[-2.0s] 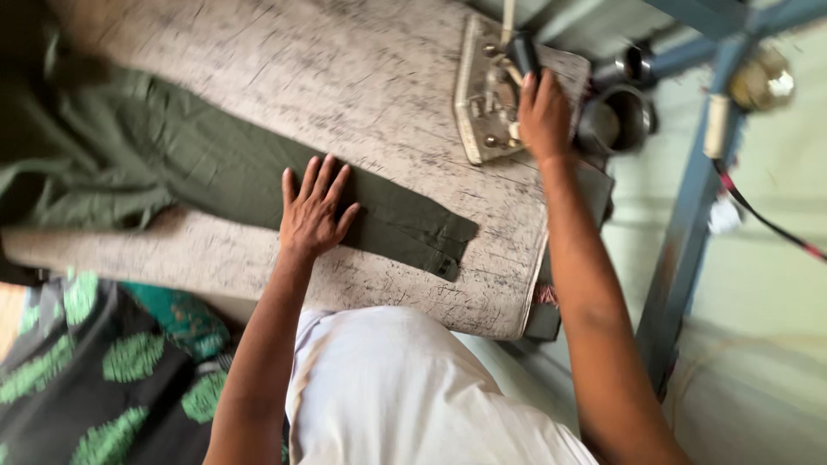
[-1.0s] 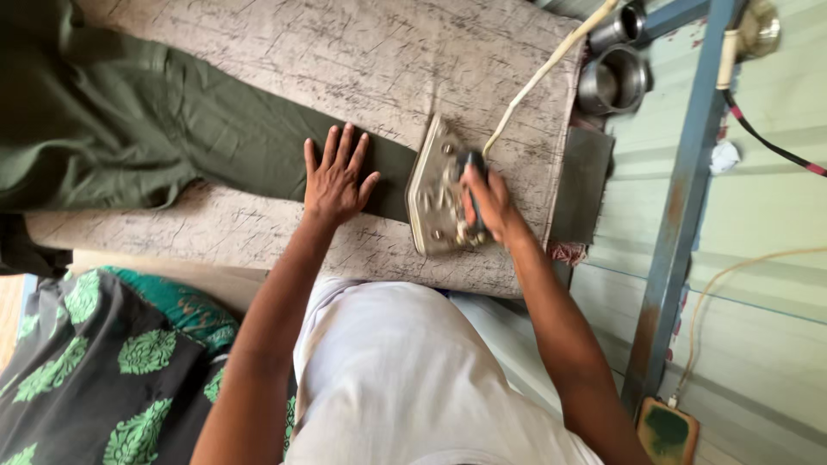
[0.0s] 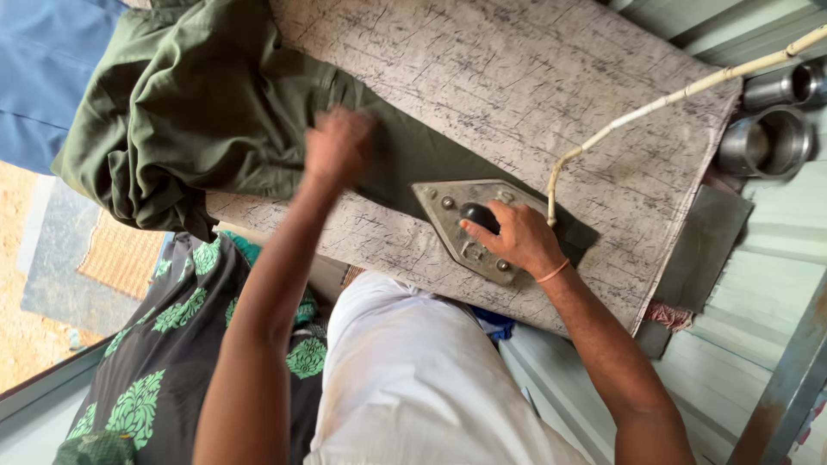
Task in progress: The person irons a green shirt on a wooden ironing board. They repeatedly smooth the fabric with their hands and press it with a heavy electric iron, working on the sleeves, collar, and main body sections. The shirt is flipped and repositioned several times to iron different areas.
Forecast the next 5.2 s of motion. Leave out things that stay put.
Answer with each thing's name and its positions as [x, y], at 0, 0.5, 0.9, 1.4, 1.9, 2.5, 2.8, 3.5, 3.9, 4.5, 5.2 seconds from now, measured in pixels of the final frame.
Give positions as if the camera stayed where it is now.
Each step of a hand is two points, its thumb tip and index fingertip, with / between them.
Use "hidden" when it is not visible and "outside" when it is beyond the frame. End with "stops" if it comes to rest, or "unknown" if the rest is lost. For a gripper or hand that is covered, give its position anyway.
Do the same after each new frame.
heavy metal electric iron with black handle: [481, 227] [421, 179] [375, 134] [397, 137] [397, 137] [397, 137] [397, 137] [368, 129] [434, 172] [505, 210] [556, 243]
left hand: [353, 144]/[360, 120] [344, 76]/[340, 69] [327, 169]/[314, 139] [321, 251]/[313, 254] [500, 285]/[492, 280] [631, 268]/[633, 236] [449, 234]/[459, 218] [345, 227]/[332, 234] [343, 224]/[329, 231] [347, 226]/[333, 233] [406, 237]/[402, 234]
right hand: [468, 223]/[487, 213] [392, 164]/[422, 169] [347, 97]/[372, 121] [467, 167]/[475, 149] [574, 248]/[602, 220] [621, 274]/[641, 249] [637, 290]/[661, 272] [357, 86]/[359, 114] [425, 147]/[431, 158] [515, 186]/[529, 192] [581, 228]/[574, 230]

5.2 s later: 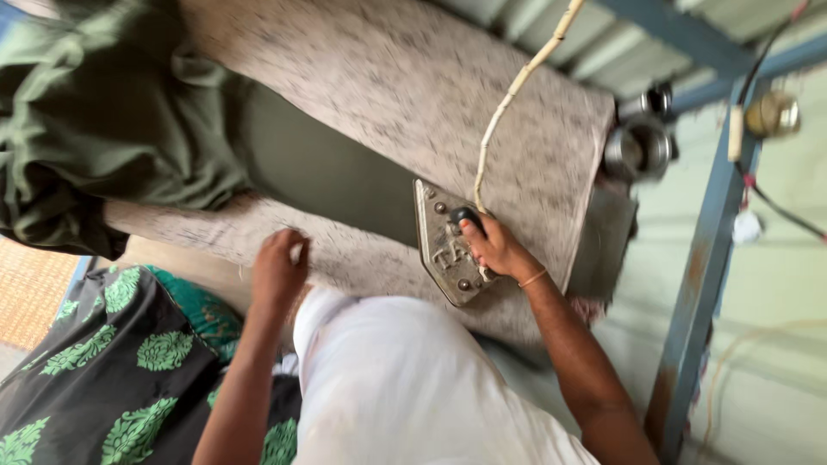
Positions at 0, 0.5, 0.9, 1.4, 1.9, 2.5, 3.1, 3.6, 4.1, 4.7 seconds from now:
heavy metal electric iron with black handle: [452, 245] [495, 260] [502, 213] [540, 121] [540, 121] [540, 121] [540, 121] [540, 121] [540, 121] [535, 129]
olive green long-sleeved shirt: [181, 132] [181, 132] [181, 132] [181, 132] [203, 151] [235, 140] [221, 100] [206, 159] stops
left hand: [305, 242]/[301, 240] [352, 151]/[322, 117] [341, 148]/[317, 117] [271, 237]/[260, 247] [291, 301]/[296, 293] [264, 63]/[280, 42] [184, 133]/[175, 127] [380, 192]/[371, 166] [413, 195]/[403, 160] [404, 201]/[394, 166]
right hand: [460, 222]/[460, 228] [512, 246]/[516, 252] [532, 181]/[538, 195] [545, 241]/[548, 240] [491, 247]/[504, 246] [517, 324]/[517, 316] [518, 225]/[514, 216] [418, 227]/[423, 203] [571, 212]/[592, 202] [562, 96]/[559, 113]

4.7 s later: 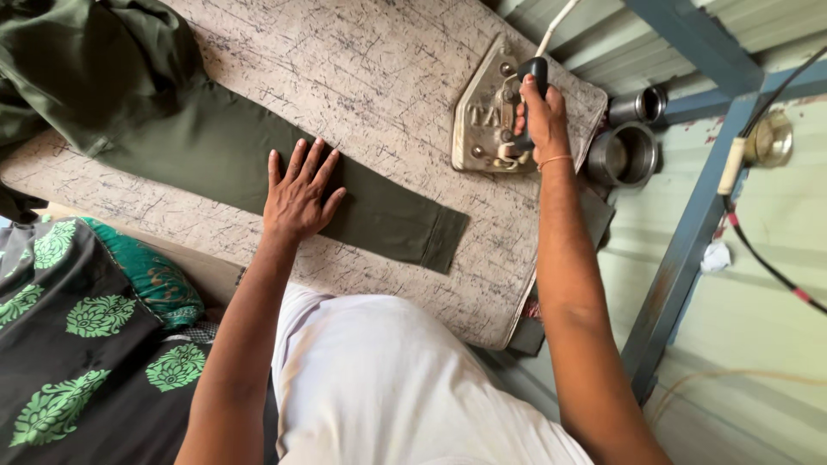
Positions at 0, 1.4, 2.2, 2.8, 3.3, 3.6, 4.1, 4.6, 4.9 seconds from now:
heavy metal electric iron with black handle: [499, 111] [276, 188] [223, 154] [160, 159] [207, 167] [365, 204] [428, 245] [425, 218] [451, 170]
olive green long-sleeved shirt: [162, 110] [162, 110] [81, 90] [81, 99] stops
left hand: [344, 189]/[333, 148] [102, 139]/[100, 117] [38, 136]/[34, 144] [33, 165]/outside [155, 158]/[149, 146] [348, 199]/[354, 187] [392, 236]/[382, 179] [207, 145]/[149, 105] [186, 158]/[148, 124]
right hand: [527, 78]/[524, 97] [218, 174]/[256, 178] [136, 163]/[172, 143] [24, 133]/[92, 126] [122, 152]/[137, 152] [351, 201]/[361, 210] [427, 255]/[437, 240] [435, 209]/[441, 227] [451, 137]/[465, 162]

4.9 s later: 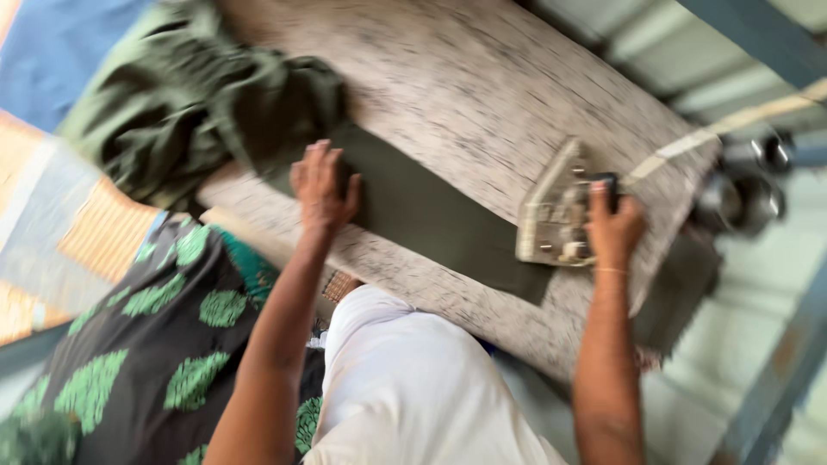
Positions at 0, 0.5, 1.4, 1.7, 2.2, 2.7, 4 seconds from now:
heavy metal electric iron with black handle: [562, 209] [617, 121] stops
olive green long-sleeved shirt: [258, 129] [258, 129] [293, 111] [188, 37] [357, 46] [332, 46] [340, 92]
left hand: [355, 176]/[334, 146] [300, 271]/[275, 249] [221, 94]/[225, 94] [12, 71]/[25, 69] [100, 175]/[109, 171] [139, 108]/[148, 104] [394, 146]/[379, 123]
right hand: [595, 181]/[601, 205] [490, 269]/[521, 251] [495, 272]/[508, 261] [449, 274]/[460, 240] [446, 309]/[439, 256] [719, 307]/[719, 294] [494, 242]/[523, 212]

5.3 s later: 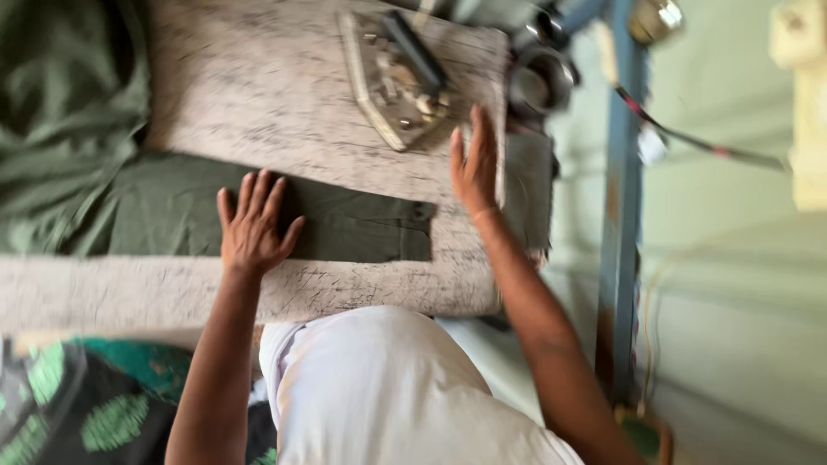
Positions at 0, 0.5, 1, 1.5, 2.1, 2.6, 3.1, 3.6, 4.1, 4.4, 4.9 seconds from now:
heavy metal electric iron with black handle: [398, 78] [403, 89] [411, 184] [397, 256] [286, 220] [224, 183] [217, 197] [167, 192] [186, 175] stops
olive green long-sleeved shirt: [103, 168] [103, 168] [103, 168] [103, 168] [103, 168] [103, 168] [98, 144] [76, 130] stops
left hand: [300, 219]/[276, 176] [303, 227]/[279, 187] [326, 218]/[304, 178] [287, 220]/[275, 194] [132, 187]/[128, 151] [83, 234]/[97, 233] [18, 226]/[21, 243] outside [210, 304]/[189, 299] [251, 291]/[256, 290] [103, 228]/[36, 205]
right hand: [456, 139]/[476, 112] [418, 41]/[416, 63] [423, 154]/[426, 173] [375, 274]/[393, 248] [218, 214]/[259, 210] [123, 177]/[171, 172] [100, 235]/[135, 208] [18, 197]/[76, 176] [397, 228]/[411, 192] [430, 227]/[446, 194] [348, 199]/[355, 160]

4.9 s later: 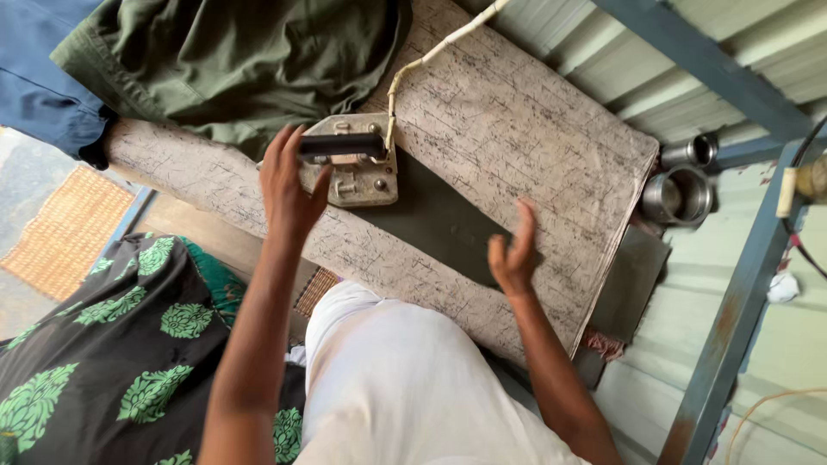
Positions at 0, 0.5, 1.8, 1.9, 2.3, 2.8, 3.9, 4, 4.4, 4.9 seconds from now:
heavy metal electric iron with black handle: [344, 159] [323, 178] [539, 254] [542, 251] [554, 204] [597, 149] stops
olive green long-sleeved shirt: [278, 78] [278, 78] [278, 78] [278, 78] [278, 78] [278, 78] [315, 112] [306, 100] [244, 144] [270, 145]
left hand: [324, 180]/[301, 147] [298, 152]/[293, 143] [462, 194]/[449, 145] [410, 160]/[384, 118] [379, 158]/[358, 124] [349, 213]/[330, 190] [301, 178]/[301, 164] [280, 172]/[279, 159] [232, 118]/[237, 110] [384, 132]/[384, 113]
right hand: [500, 232]/[522, 204] [298, 144]/[303, 143] [540, 266]/[549, 268] [544, 256]/[553, 257] [555, 210]/[552, 225] [581, 240]/[585, 242] [646, 223]/[657, 217] [681, 212]/[696, 212] [626, 287]/[618, 300] [552, 285]/[569, 273]

